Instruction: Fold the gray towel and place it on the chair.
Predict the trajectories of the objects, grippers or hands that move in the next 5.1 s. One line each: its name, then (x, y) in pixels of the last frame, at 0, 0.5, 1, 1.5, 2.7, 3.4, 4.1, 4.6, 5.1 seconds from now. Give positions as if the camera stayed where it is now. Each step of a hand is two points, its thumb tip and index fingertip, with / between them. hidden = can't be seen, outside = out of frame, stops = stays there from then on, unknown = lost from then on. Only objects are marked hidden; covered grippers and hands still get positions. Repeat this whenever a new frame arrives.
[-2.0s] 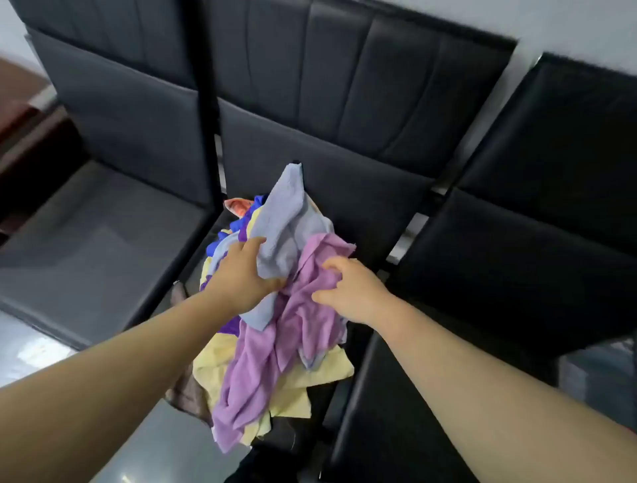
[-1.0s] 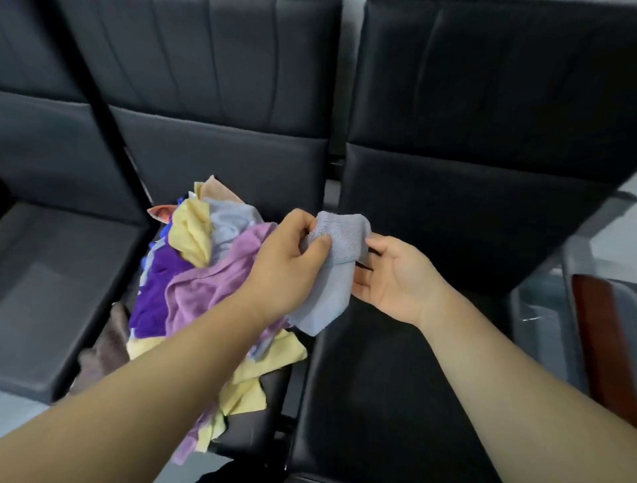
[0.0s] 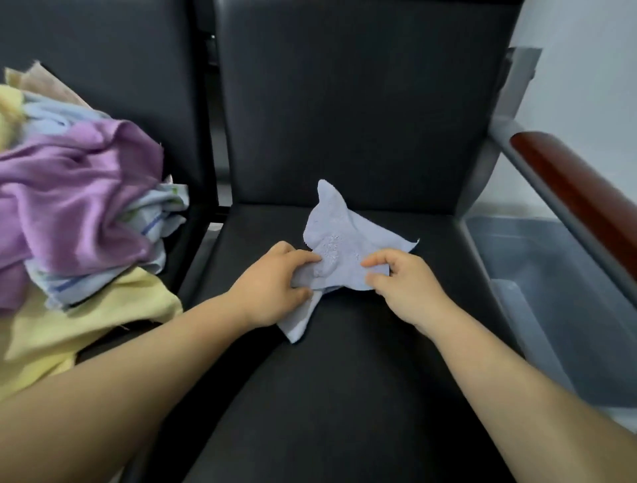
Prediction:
gray towel: (343, 251) (324, 246) (324, 162) (314, 308) (312, 310) (312, 309) (311, 310) (308, 308) (317, 309)
left hand: (313, 291)/(321, 257) (248, 182)/(236, 178) (190, 58)/(184, 63) (226, 297)/(213, 307) (213, 272)/(213, 282) (208, 302)/(229, 284) (224, 304)/(228, 280) (294, 332)/(278, 311) (304, 396)/(315, 353)
right hand: (369, 278)/(361, 265) (410, 177)/(416, 176) (439, 75)/(444, 76) (392, 323)/(394, 324) (390, 289)/(386, 292) (397, 298)/(383, 276) (387, 292)/(389, 272) (367, 325)/(377, 348) (355, 357)/(339, 350)

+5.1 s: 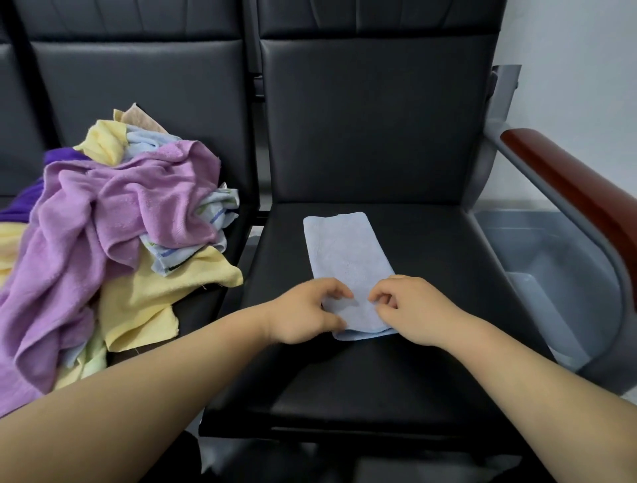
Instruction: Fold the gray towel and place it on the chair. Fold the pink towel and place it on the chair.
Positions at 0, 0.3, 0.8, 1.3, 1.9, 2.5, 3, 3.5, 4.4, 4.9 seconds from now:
gray towel: (348, 269) (350, 267) (341, 298) (333, 301) (330, 291) (334, 290) (411, 241) (433, 219) stops
pink towel: (105, 224) (105, 224) (105, 224) (105, 224) (105, 224) (105, 224) (105, 224) (105, 224) (105, 224) (149, 216)
left hand: (344, 326)/(350, 298) (335, 319)/(335, 314) (299, 273)/(294, 270) (293, 271)/(291, 267) (296, 280)/(287, 263) (309, 309)/(316, 293) (393, 255)/(391, 257) (413, 233)/(410, 218) (107, 171)/(100, 157) (96, 172)/(83, 163)
right hand: (381, 302)/(368, 299) (375, 297)/(383, 314) (379, 291)/(377, 296) (375, 296)/(372, 286) (368, 283)/(358, 278) (358, 293)/(361, 288) (432, 267)/(436, 272) (441, 244)/(453, 229) (156, 179)/(154, 174) (156, 168)/(160, 171)

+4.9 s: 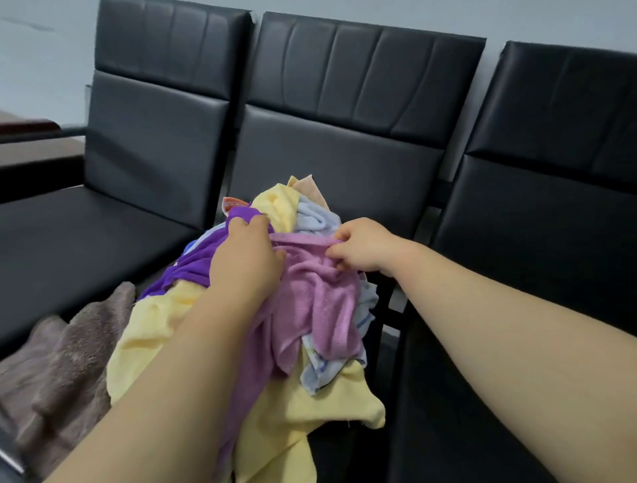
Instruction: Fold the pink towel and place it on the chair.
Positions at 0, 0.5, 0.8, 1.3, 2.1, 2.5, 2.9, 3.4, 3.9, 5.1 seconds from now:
pink towel: (299, 299) (427, 389) outside outside outside outside outside outside outside outside
left hand: (280, 248)/(268, 232) (369, 364)/(346, 371) (564, 458)/(568, 422) outside outside outside (528, 440)/(518, 449) (519, 448)/(509, 449) outside/(544, 457) (571, 468)/(561, 452)
right hand: (334, 257)/(337, 262) (502, 255)/(491, 253) (609, 408)/(624, 361) outside outside outside outside outside outside outside

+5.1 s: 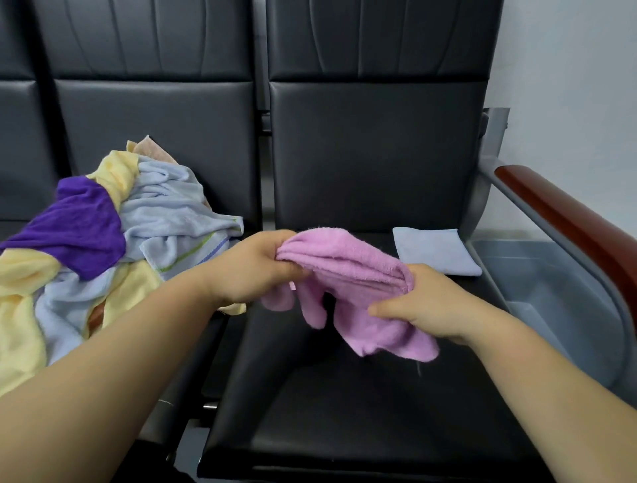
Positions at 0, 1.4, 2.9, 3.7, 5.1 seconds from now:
pink towel: (348, 281) (342, 280) (349, 271) (342, 253) (338, 368)
left hand: (307, 269)/(306, 264) (326, 264)/(329, 244) (256, 180)/(248, 160) (272, 278)/(264, 264) (283, 307)/(262, 321)
right hand: (367, 313)/(358, 294) (389, 282)/(390, 282) (456, 184)/(470, 193) (419, 281)/(433, 290) (389, 312)/(400, 317)

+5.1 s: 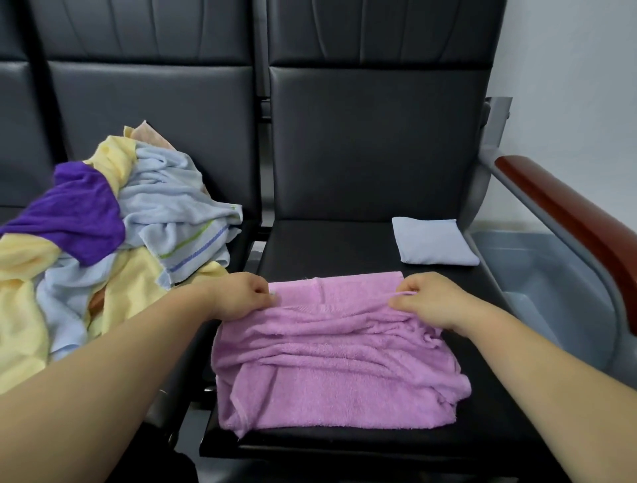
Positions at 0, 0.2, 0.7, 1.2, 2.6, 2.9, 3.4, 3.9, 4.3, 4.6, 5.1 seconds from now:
pink towel: (336, 354) (337, 354) (338, 356) (337, 357) (336, 346) (325, 283) (330, 213) (337, 286) (335, 327) (337, 319) (339, 306)
left hand: (282, 294)/(262, 307) (283, 285)/(264, 293) (273, 292)/(256, 302) (263, 283)/(259, 293) (234, 272)/(230, 273) (222, 212)/(225, 212) (220, 216)/(220, 220) (242, 275)/(236, 279) (238, 286)/(241, 290) (241, 268)/(243, 276) (256, 252)/(254, 258)
right hand: (388, 299)/(398, 305) (388, 282)/(387, 280) (382, 291)/(395, 303) (401, 275)/(398, 282) (404, 267)/(406, 265) (415, 204)/(415, 203) (443, 209)/(440, 218) (428, 298)/(438, 307) (411, 306)/(412, 311) (422, 285)/(418, 291) (413, 264)/(419, 278)

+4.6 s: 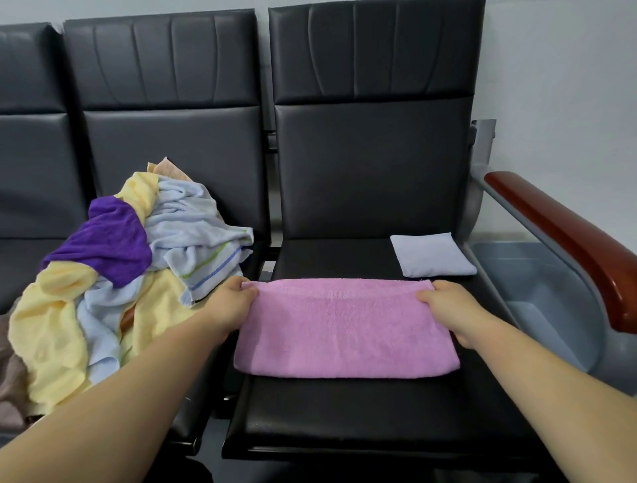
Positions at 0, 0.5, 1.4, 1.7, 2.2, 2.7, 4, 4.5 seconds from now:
pink towel: (343, 329) (345, 316) (353, 315) (373, 325) (375, 320) (371, 303) (351, 337) (362, 310)
left hand: (254, 285)/(256, 292) (266, 270)/(265, 275) (341, 318)/(326, 315) (345, 316)/(352, 298) (341, 384)/(369, 361) (346, 309)/(339, 312) (304, 295)/(290, 296) (318, 279)/(315, 283)
right hand: (421, 294)/(417, 300) (412, 275)/(419, 288) (391, 309)/(387, 316) (385, 341)/(386, 358) (392, 349)/(384, 350) (387, 366)/(412, 354) (383, 301)/(398, 306) (394, 292)/(398, 296)

